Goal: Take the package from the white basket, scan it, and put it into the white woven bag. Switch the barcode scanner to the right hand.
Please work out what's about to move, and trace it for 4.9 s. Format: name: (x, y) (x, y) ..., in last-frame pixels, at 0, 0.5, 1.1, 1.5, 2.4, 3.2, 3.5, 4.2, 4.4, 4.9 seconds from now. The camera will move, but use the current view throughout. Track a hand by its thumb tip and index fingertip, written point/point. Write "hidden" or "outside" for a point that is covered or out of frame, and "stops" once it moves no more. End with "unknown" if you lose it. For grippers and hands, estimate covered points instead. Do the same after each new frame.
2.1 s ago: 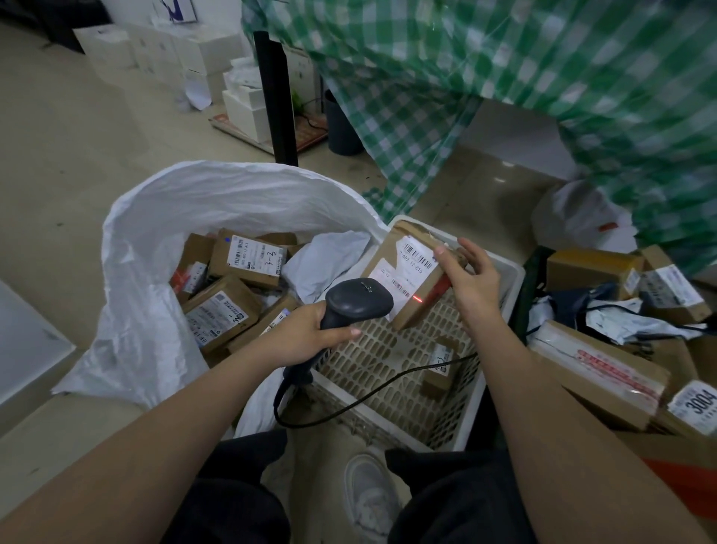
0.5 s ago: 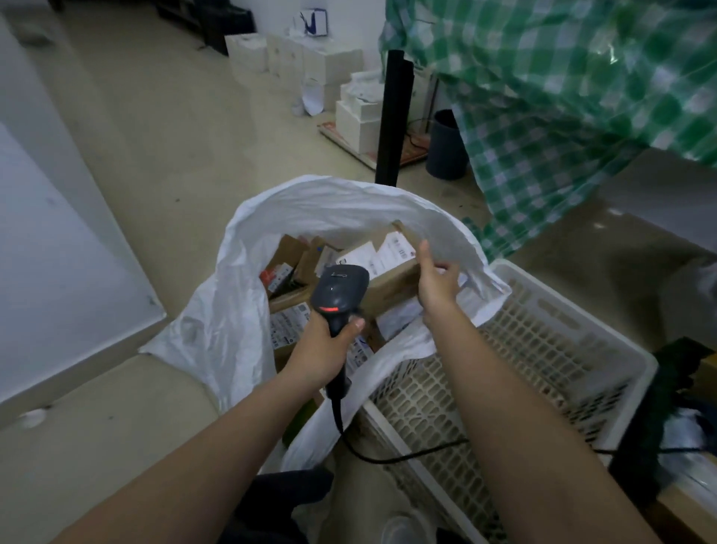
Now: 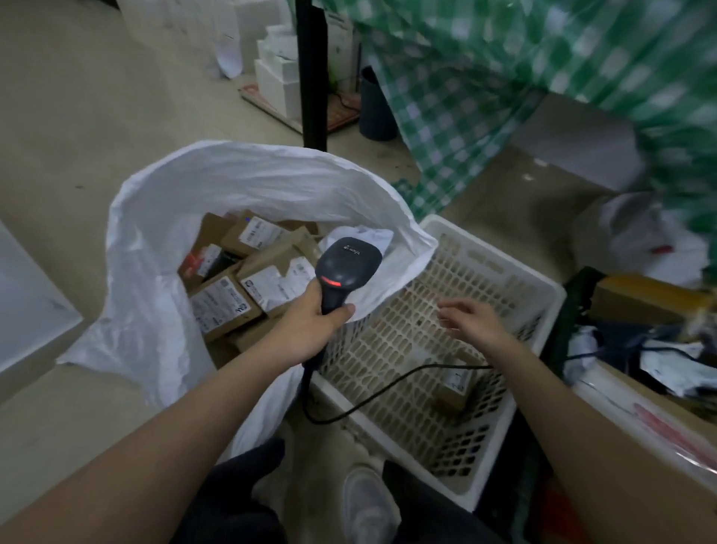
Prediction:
black barcode scanner: (344, 271) (441, 306) (441, 278) (395, 248) (355, 289) (366, 297) (336, 276) (258, 252) (273, 247) (435, 253)
small flat cardboard box with white label: (457, 381) (458, 376) (447, 344) (466, 282) (424, 268) (438, 244) (420, 253) (322, 222) stops
left hand: (352, 303)/(343, 276) (435, 323)/(425, 313) (441, 300)/(430, 294) (407, 278)/(393, 264) (355, 317)/(355, 273) (362, 323)/(363, 282) (344, 308)/(335, 281) (285, 278)/(266, 262) (299, 273)/(284, 255) (447, 296)/(451, 279)
right hand: (443, 312)/(437, 310) (448, 346)/(460, 333) (452, 332)/(468, 327) (478, 296)/(512, 266) (435, 291)/(469, 260) (460, 267)/(497, 244) (443, 267)/(476, 249) (329, 232)/(327, 231) (341, 254)/(338, 244) (425, 319)/(418, 265)

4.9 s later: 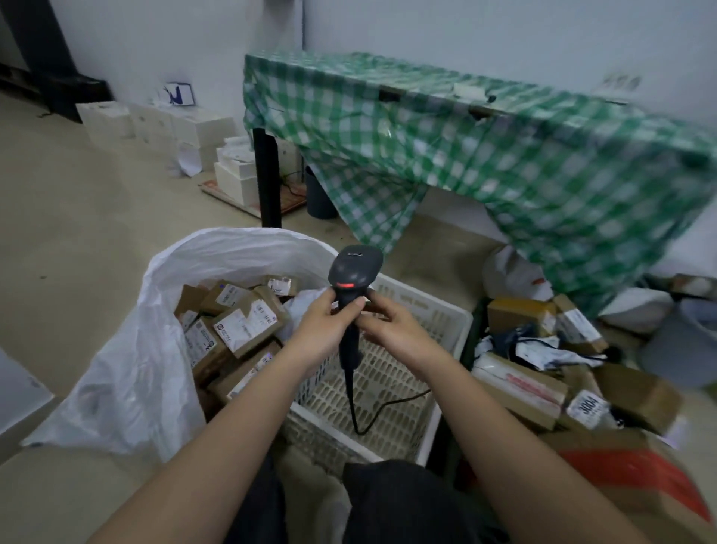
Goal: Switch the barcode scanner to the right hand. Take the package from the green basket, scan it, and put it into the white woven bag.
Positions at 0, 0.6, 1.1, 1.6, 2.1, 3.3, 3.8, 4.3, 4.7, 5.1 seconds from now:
black barcode scanner: (353, 278) (585, 311) (594, 312) (572, 302) (537, 260) (405, 284) (409, 277) (408, 275) (396, 277) (375, 276)
cardboard box with red-printed white tape: (519, 389) (519, 389) (526, 393) (522, 383) (448, 303) (343, 291) (347, 291) (355, 277) (353, 292) (337, 305)
left hand: (362, 300)/(364, 292) (515, 328)/(503, 309) (512, 402)/(508, 352) (504, 402)/(506, 343) (444, 331)/(416, 278) (308, 268)/(310, 270) (317, 283)/(290, 266) (347, 293)/(313, 284) (341, 305)/(323, 305) (329, 309)/(297, 295)
right hand: (352, 316)/(346, 287) (549, 341)/(561, 325) (570, 334)/(576, 330) (550, 321)/(553, 319) (512, 276)/(518, 275) (382, 294)/(387, 292) (391, 286)/(394, 287) (379, 283)/(387, 282) (375, 294)/(382, 288) (360, 293)/(369, 289)

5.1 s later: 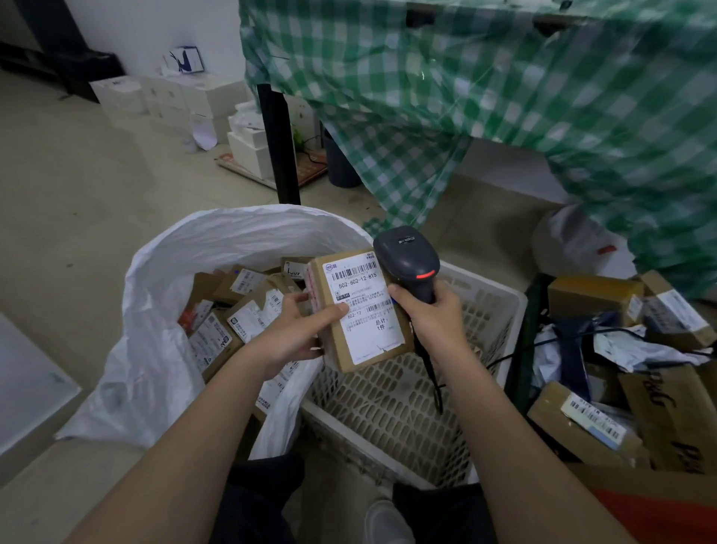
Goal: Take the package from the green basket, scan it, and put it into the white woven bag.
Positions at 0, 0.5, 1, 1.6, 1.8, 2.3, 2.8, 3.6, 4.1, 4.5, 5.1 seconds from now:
black barcode scanner: (409, 264) (393, 301) (393, 303) (383, 293) (377, 291) (354, 289) (335, 294) (498, 280) (532, 313) (503, 316) (399, 229)
cardboard box with red-printed white tape: (361, 307) (320, 285) (318, 278) (298, 286) (283, 314) (195, 306) (194, 338) (206, 357) stops
small cardboard box with 3004 label: (586, 427) (586, 427) (586, 427) (586, 427) (586, 427) (586, 427) (586, 427) (586, 427) (569, 427) (571, 425) (452, 271)
left hand: (351, 310)/(313, 288) (313, 290)/(279, 276) (312, 284)/(278, 269) (291, 288)/(265, 275) (271, 302)/(261, 313) (261, 297)/(252, 282) (260, 332)/(254, 299) (500, 323)/(503, 298) (520, 345)/(522, 325) (495, 347)/(498, 329) (406, 264)/(399, 246)
right hand: (390, 287)/(402, 281) (386, 331)/(391, 330) (387, 331)/(402, 338) (369, 316)/(378, 323) (361, 314)/(370, 323) (336, 311)/(346, 319) (320, 314)/(328, 320) (501, 316)/(475, 302) (550, 392)/(562, 370) (546, 434)/(551, 376) (430, 298)/(470, 234)

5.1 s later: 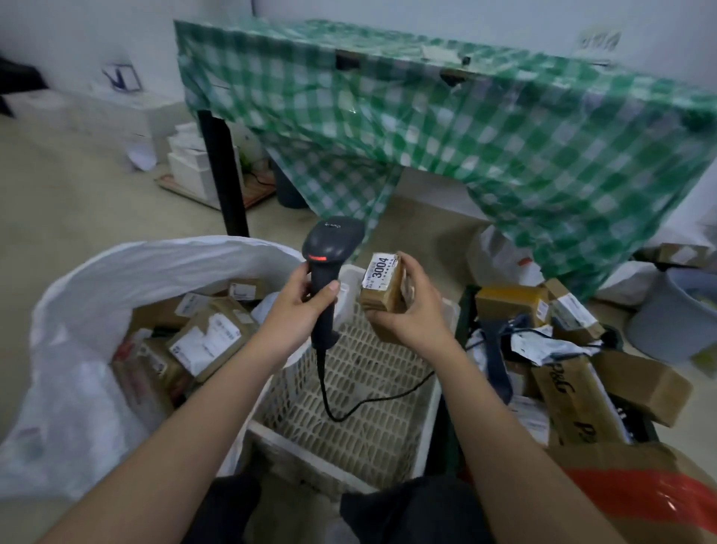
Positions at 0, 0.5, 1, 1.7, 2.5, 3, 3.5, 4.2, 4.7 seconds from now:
black barcode scanner: (330, 250) (283, 264) (288, 275) (285, 279) (296, 280) (294, 280) (294, 304) (307, 315) (312, 321)
small cardboard box with 3004 label: (384, 286) (330, 306) (333, 313) (352, 311) (359, 300) (373, 286) (373, 309) (376, 300) (381, 298)
left hand: (337, 282)/(332, 265) (291, 285)/(285, 271) (313, 300)/(296, 283) (298, 315)/(299, 299) (323, 321)/(305, 291) (308, 317)/(302, 295) (290, 334)/(297, 314) (300, 347)/(307, 322) (303, 352)/(311, 327)
right hand: (362, 311)/(394, 252) (310, 333)/(327, 280) (306, 344)/(325, 278) (365, 326)/(381, 292) (367, 285)/(396, 263) (387, 289)/(390, 288) (391, 311)/(373, 309) (408, 289)/(396, 293) (415, 288)/(402, 293)

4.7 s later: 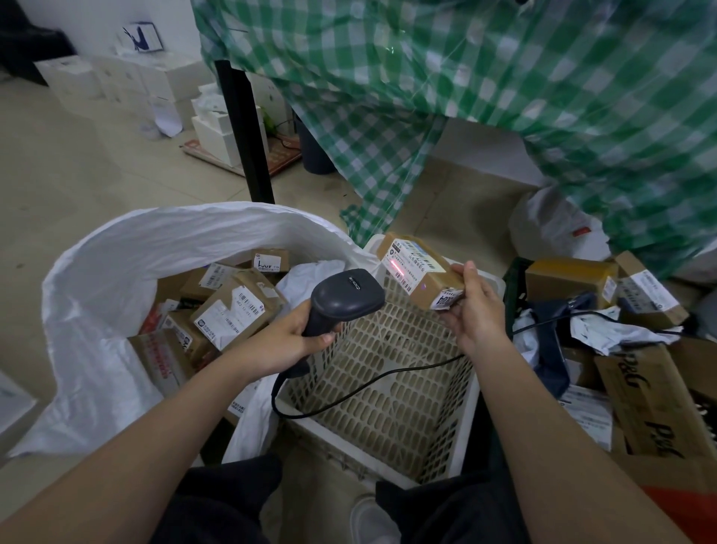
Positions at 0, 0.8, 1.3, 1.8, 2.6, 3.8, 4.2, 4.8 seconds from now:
black barcode scanner: (343, 299) (338, 299) (298, 280) (212, 278) (421, 268) (463, 227) (336, 207) (285, 236)
small cardboard box with 3004 label: (419, 273) (421, 269) (391, 275) (294, 270) (296, 276) stops
cardboard box with yellow tape: (570, 283) (570, 283) (570, 283) (570, 283) (570, 283) (536, 241) (406, 256) (354, 268)
left hand: (333, 334)/(342, 307) (330, 334)/(338, 308) (305, 316)/(300, 287) (242, 302)/(225, 289) (436, 309)/(425, 288) (474, 256)/(462, 242) (361, 236)/(340, 220) (308, 258)/(286, 242)
right hand: (463, 263)/(447, 269) (464, 262)/(449, 267) (424, 268)/(416, 269) (300, 262)/(321, 246) (512, 316)/(500, 304) (532, 265)/(556, 217) (415, 292)/(425, 222) (352, 314)/(360, 250)

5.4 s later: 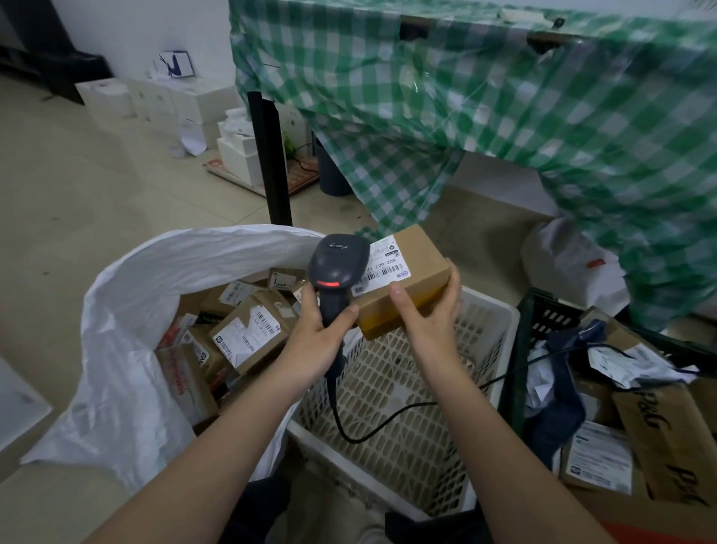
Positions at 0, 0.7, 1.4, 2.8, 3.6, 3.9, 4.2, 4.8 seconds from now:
black barcode scanner: (336, 271) (324, 267) (329, 273) (352, 314) (254, 296) (238, 299) (240, 294) (428, 266)
cardboard box with yellow tape: (398, 279) (381, 289) (397, 284) (411, 296) (344, 300) (301, 282) (280, 268) (297, 282)
left hand: (357, 302)/(342, 279) (342, 299)/(329, 282) (342, 310)/(334, 285) (352, 352)/(349, 338) (279, 323)/(269, 310) (264, 319)/(249, 309) (265, 315)/(251, 304) (434, 292)/(441, 284)
right hand: (386, 285)/(442, 252) (395, 293)/(433, 270) (416, 291)/(432, 282) (434, 293)/(450, 276) (371, 288)/(386, 275) (300, 268)/(323, 246) (300, 280)/(316, 272) (421, 323)/(415, 297)

